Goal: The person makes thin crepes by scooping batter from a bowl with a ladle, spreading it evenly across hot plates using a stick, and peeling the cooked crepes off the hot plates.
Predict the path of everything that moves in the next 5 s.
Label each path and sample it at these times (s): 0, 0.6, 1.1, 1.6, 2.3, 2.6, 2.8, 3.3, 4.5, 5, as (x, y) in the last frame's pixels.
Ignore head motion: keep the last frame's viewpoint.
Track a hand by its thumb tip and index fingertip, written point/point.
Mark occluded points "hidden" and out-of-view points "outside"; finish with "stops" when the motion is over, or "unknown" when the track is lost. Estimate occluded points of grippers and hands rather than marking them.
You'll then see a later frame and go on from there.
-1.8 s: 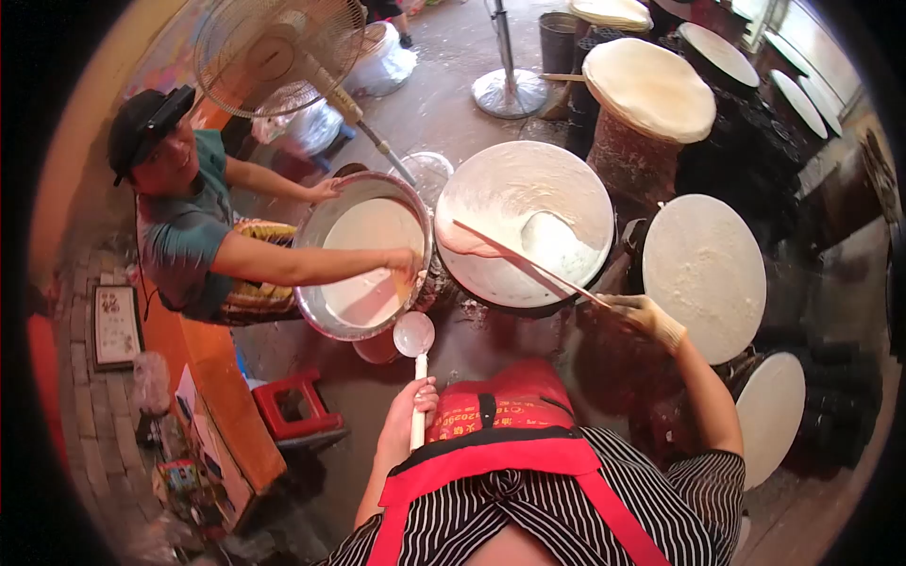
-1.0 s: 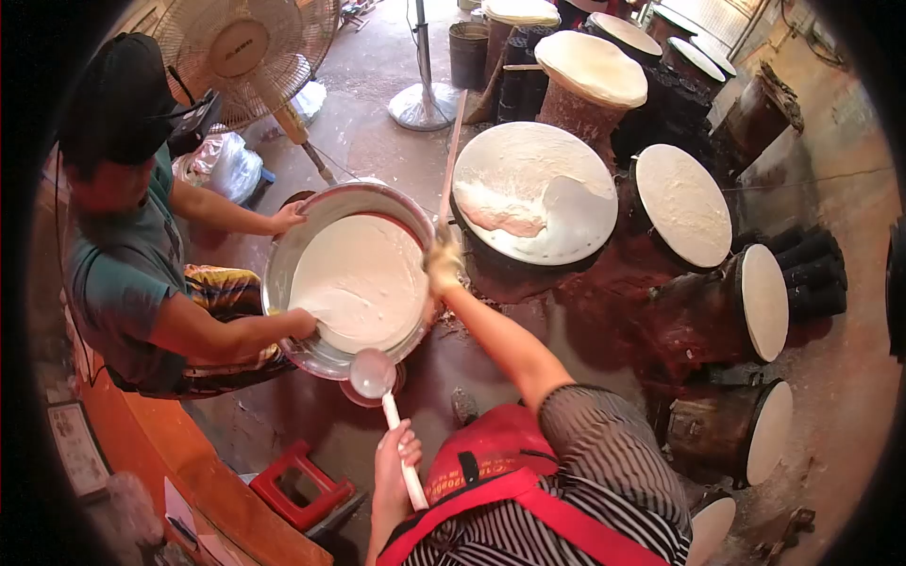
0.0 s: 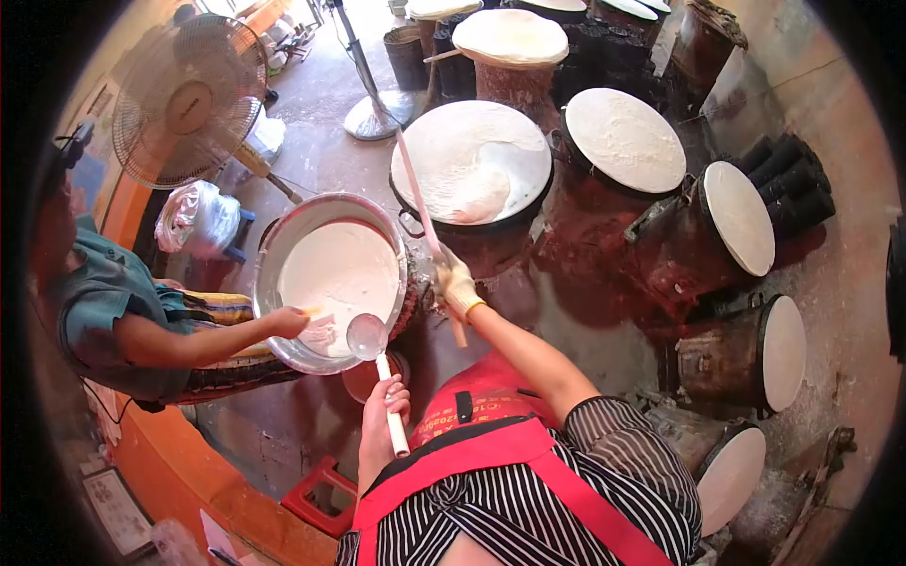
metal ladle with white handle: (384, 372) (439, 327) (487, 278) (470, 256) (468, 253) (458, 200) (476, 196) (430, 249) (690, 173) (695, 156)
long flat wooden spreading stick: (429, 233) (521, 218) (548, 173) (554, 171) (532, 179) (557, 186) (516, 208) (508, 223) (729, 208) (805, 153)
thin round crepe: (738, 216) (738, 216) (738, 216) (738, 216) (738, 216) (738, 216) (738, 216) (738, 216) (738, 216) (763, 192)
left hand: (391, 371)/(391, 377) (446, 326)/(449, 329) (493, 278)/(497, 279) (472, 257)/(481, 258) (478, 255)/(478, 260) (470, 204)/(464, 207) (494, 200)/(490, 200) (436, 243)/(442, 250) (683, 172)/(697, 178) (691, 154)/(698, 159)
right hand: (437, 257)/(437, 243) (546, 240)/(536, 236) (574, 189)/(564, 179) (557, 188)/(557, 177) (548, 195)/(544, 187) (574, 222)/(572, 209) (540, 235)/(532, 226) (546, 259)/(541, 243) (740, 228)/(745, 220) (800, 197)/(798, 197)

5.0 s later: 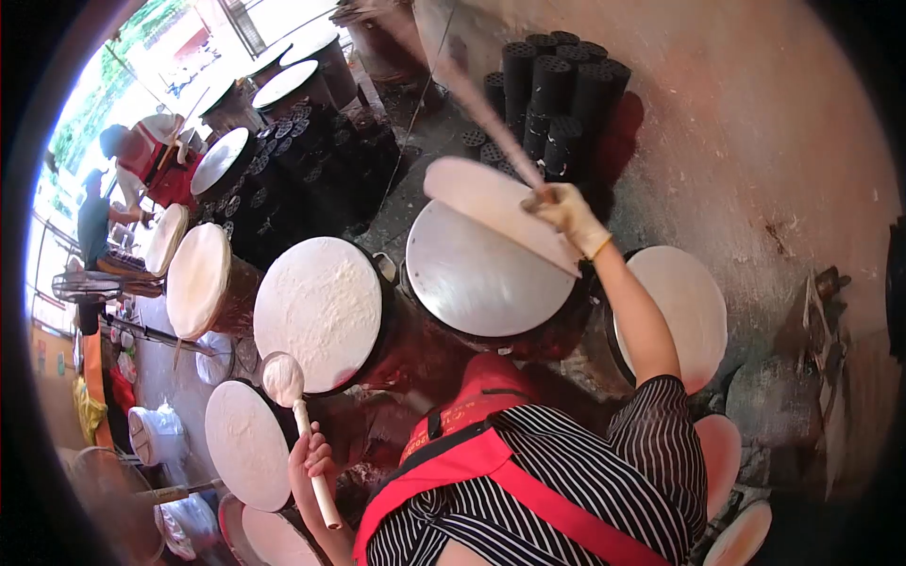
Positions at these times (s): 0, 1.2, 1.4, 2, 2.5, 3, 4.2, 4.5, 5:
metal ladle with white handle: (304, 424) (221, 465) (224, 491) (221, 506) outside (276, 549) outside outside (507, 272)
long flat wooden spreading stick: (488, 120) (153, 180) (163, 190) (226, 243) (207, 409) (266, 544) (247, 555) (412, 448) (551, 268)
thin round crepe: (495, 207) (200, 253) (161, 248) (202, 273) stops
left hand: (299, 431)/(311, 421) (221, 463)/(225, 461) (224, 492)/(227, 486) (221, 512)/(222, 501) outside/(272, 565) (275, 548)/(275, 546) outside outside (499, 305)/(488, 279)
right hand: (526, 206)/(527, 201) (141, 192)/(141, 195) (152, 200)/(154, 202) (220, 255)/(224, 260) (230, 432)/(238, 434) (277, 540)/(266, 538) (296, 553)/(265, 546) (448, 483)/(445, 460) (604, 345)/(602, 316)

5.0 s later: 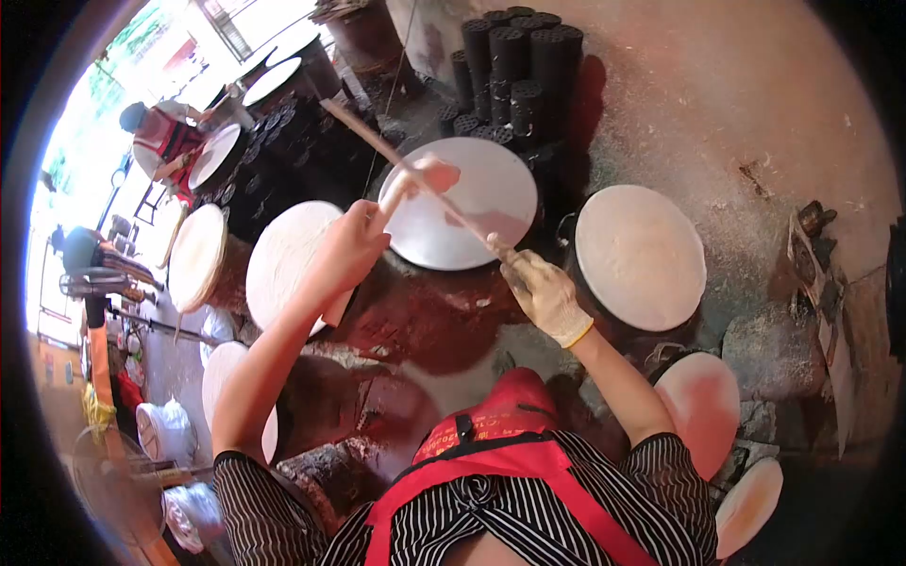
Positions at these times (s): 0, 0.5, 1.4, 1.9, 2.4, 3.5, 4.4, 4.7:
metal ladle with white handle: (391, 201) (469, 204) (370, 241) (320, 253) (314, 311) (389, 352) (370, 330) (337, 358)
long flat wooden spreading stick: (439, 195) (530, 257) (472, 208) (464, 227) (462, 225) (472, 203) (457, 258) (445, 312)
left hand: (384, 230)/(376, 209) (475, 215)/(472, 216) (377, 254)/(376, 247) (321, 266)/(333, 267) (330, 319)/(328, 328) (408, 344)/(409, 342) (388, 340)/(392, 338) (351, 372)/(357, 368)
right hand: (511, 272)/(502, 240) (532, 292)/(537, 275) (464, 213)/(460, 223) (459, 248)/(465, 232) (465, 240)/(469, 228) (493, 212)/(489, 214) (486, 281)/(477, 272) (463, 358)/(471, 333)

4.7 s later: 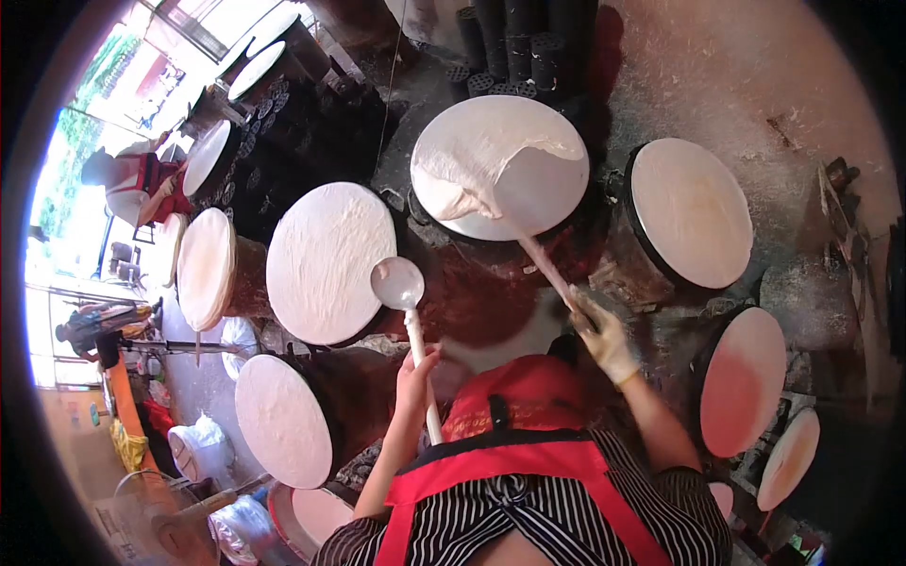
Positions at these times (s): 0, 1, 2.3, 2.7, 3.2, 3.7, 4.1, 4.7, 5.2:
metal ladle with white handle: (415, 337) (372, 430) (498, 337) (506, 321) (529, 231) (473, 297) (451, 332) (621, 283) (659, 205)
long flat wooden spreading stick: (545, 266) (481, 255) (591, 220) (594, 187) (585, 228) (555, 264) (534, 313) (652, 218) (846, 205)
thin round crepe: (691, 212) (691, 212) (691, 212) (691, 212) (691, 212) (691, 212) (691, 212) (691, 212) (776, 191)
left hand: (436, 350)/(438, 344) (392, 439)/(396, 428) (518, 340)/(516, 351) (525, 325)/(522, 329) (540, 230)/(539, 234) (483, 295)/(481, 297) (463, 339)/(464, 331) (620, 287)/(628, 280) (664, 208)/(665, 209)
right hand: (573, 314)/(575, 285) (475, 258)/(473, 261) (590, 229)/(581, 207) (602, 204)/(596, 193) (600, 256)/(594, 242) (586, 299)/(580, 274) (583, 373)/(580, 340) (674, 243)/(684, 222) (840, 213)/(836, 213)

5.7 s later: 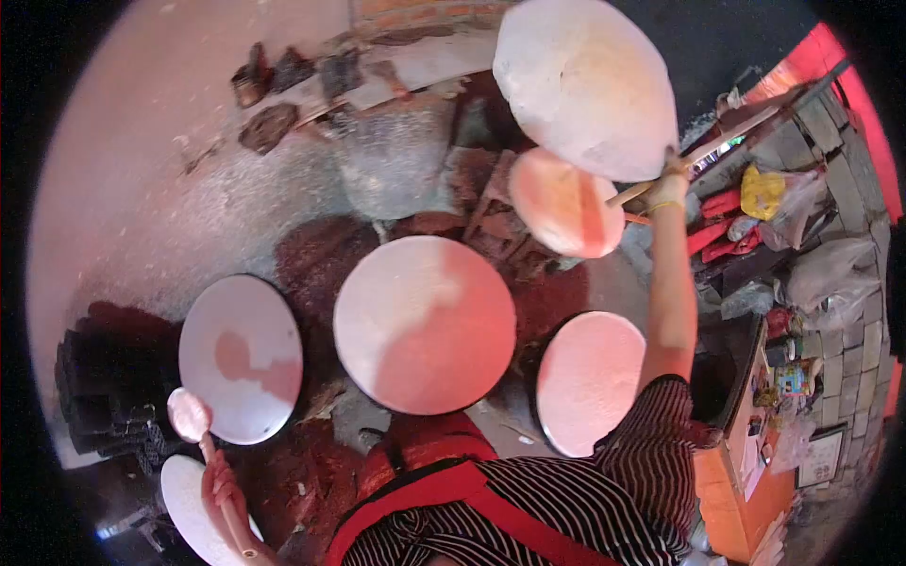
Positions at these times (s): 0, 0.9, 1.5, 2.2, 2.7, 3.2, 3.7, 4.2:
metal ladle with white handle: (212, 460) (245, 426) (222, 333) (197, 474) (212, 507) (248, 526) (275, 533) (297, 542)
long flat wooden spreading stick: (701, 151) (568, 250) (285, 355) (271, 384) (263, 372) (270, 338) (258, 338) (227, 321)
thin round crepe: (585, 88) (564, 202) stops
left hand: (206, 462)/(213, 446) (241, 429)/(247, 424) (220, 349)/(219, 346) (201, 466)/(204, 476) (219, 497)/(222, 501) (252, 514)/(250, 508) (272, 520)/(271, 515) (298, 528)/(296, 525)
right hand: (668, 142)/(667, 137) (552, 265)/(550, 267) (321, 410)/(315, 384) (276, 407)/(275, 392) (271, 394)/(268, 386) (283, 364)/(279, 350) (286, 339)/(270, 336) (264, 329)/(255, 329)

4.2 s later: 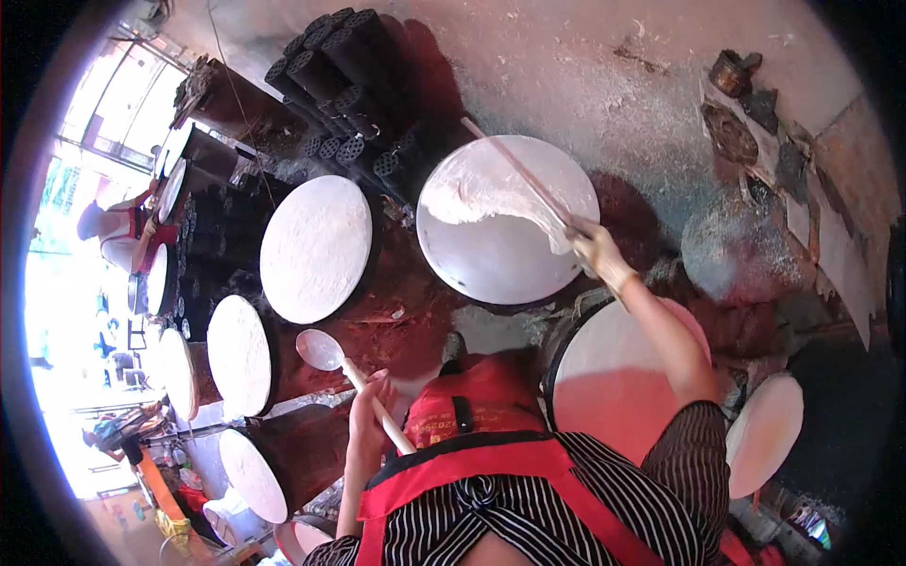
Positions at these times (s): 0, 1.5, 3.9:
metal ladle with white handle: (358, 381) (271, 388) (359, 375)
long flat wooden spreading stick: (545, 198) (410, 282) (490, 304)
left hand: (376, 378)/(376, 371) (282, 401)/(288, 392) (375, 393)/(382, 387)
right hand: (565, 247)/(556, 234) (396, 294)/(397, 288) (494, 326)/(500, 314)

